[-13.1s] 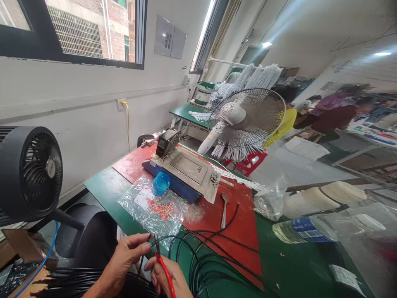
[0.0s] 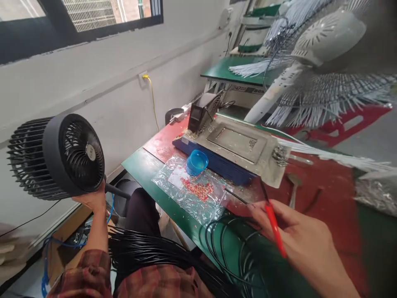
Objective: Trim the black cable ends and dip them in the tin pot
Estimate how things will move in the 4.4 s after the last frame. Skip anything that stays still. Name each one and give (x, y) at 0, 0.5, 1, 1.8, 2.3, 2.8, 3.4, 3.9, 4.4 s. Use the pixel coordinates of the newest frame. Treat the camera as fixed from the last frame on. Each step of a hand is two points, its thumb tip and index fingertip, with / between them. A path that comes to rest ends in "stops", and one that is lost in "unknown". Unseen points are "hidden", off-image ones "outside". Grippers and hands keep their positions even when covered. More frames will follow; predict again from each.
red-handled scissors: (272, 219) (211, 224) (167, 228) (115, 196) (110, 186) (116, 182) (112, 182) (115, 183) (119, 190)
single black cable: (239, 199) (188, 213) (149, 223) (86, 230) (99, 212) (106, 202) (108, 200) (107, 199) (111, 204)
black pedestal fan: hidden hidden (65, 162) (70, 168) (64, 160) (72, 155) (76, 154) (73, 155) (60, 157)

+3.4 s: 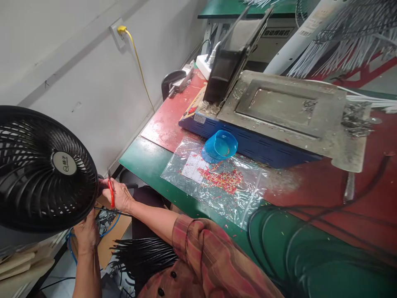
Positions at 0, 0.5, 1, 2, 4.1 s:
red-handled scissors: (111, 190) (115, 190) (121, 197) (168, 247) (293, 232)
single black cable: (112, 210) (110, 209) (116, 218) (137, 246) (238, 197)
black pedestal fan: (45, 171) (40, 174) (13, 185) (24, 196) (24, 196)
right hand: (104, 192)/(96, 183) (107, 190)/(100, 183) (112, 197)/(108, 195) (147, 249)/(154, 248) (257, 217)/(254, 207)

